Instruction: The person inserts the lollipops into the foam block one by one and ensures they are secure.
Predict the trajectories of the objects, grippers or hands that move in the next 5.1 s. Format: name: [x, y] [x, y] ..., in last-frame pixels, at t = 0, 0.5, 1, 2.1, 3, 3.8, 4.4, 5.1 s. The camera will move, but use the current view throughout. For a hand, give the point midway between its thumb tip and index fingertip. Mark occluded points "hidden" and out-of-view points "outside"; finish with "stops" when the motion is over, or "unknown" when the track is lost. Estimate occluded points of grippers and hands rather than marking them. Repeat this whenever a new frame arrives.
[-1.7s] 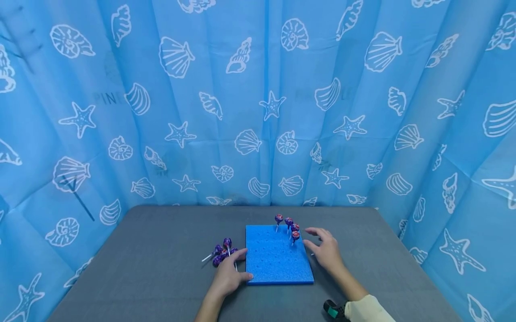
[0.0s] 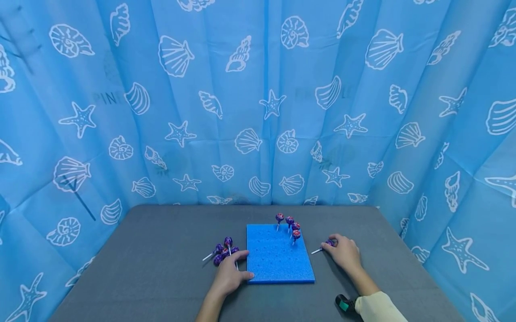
purple-wrapped lollipop: [329, 243] [328, 243] [322, 242] [309, 238] [304, 244] [300, 246] stops
right hand: [332, 243] [330, 242] [325, 239] [313, 237] [309, 242] [304, 247] [306, 243] [317, 239]

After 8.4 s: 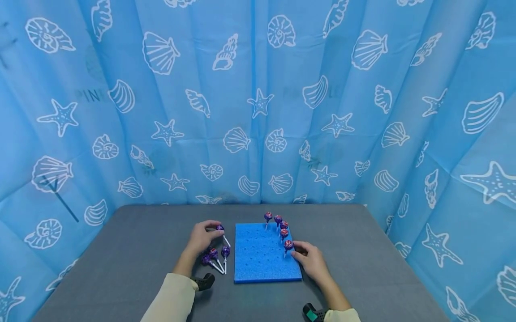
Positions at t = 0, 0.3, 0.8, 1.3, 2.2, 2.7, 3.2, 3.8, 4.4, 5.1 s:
purple-wrapped lollipop: [221, 231] [223, 227] [231, 220] [237, 220] [249, 221] stops
left hand: [227, 228] [228, 225] [235, 218] [242, 219] [256, 220] [256, 218] [254, 220] [243, 228] [236, 240] [233, 244]

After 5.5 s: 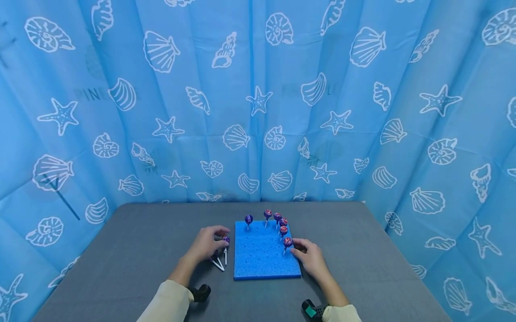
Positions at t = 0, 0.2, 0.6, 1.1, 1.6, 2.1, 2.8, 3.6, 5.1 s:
purple-wrapped lollipop: [227, 242] [225, 234] [227, 228] [233, 226] [237, 225] [243, 224] stops
left hand: [234, 237] [232, 231] [232, 225] [237, 223] [241, 222] [250, 223] [255, 225] [253, 225] [231, 241]

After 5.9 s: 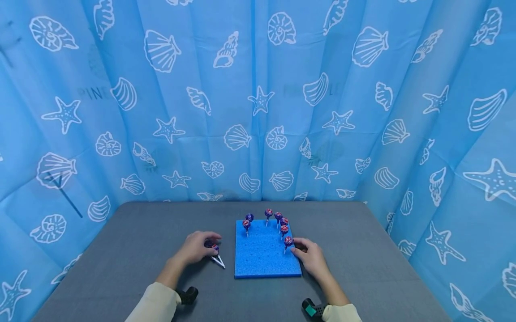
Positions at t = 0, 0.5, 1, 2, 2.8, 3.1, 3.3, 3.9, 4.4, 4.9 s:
purple-wrapped lollipop: [215, 250] [218, 243] [225, 235] [233, 231] [243, 231] stops
left hand: [224, 245] [225, 240] [231, 232] [239, 228] [250, 230] [252, 231] [252, 232] [251, 231] [245, 231] [233, 244]

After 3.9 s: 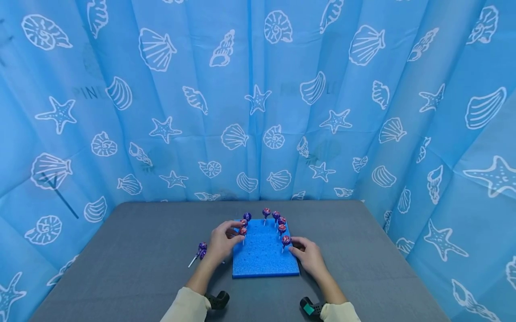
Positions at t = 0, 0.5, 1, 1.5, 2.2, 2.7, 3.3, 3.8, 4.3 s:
purple-wrapped lollipop: hidden hidden hidden [205, 254] [206, 252] [208, 246] [213, 241] [218, 244] [221, 246]
left hand: [248, 230] [242, 231] [231, 243] [218, 250] [215, 251] [216, 244] [221, 241] [227, 245] [229, 247]

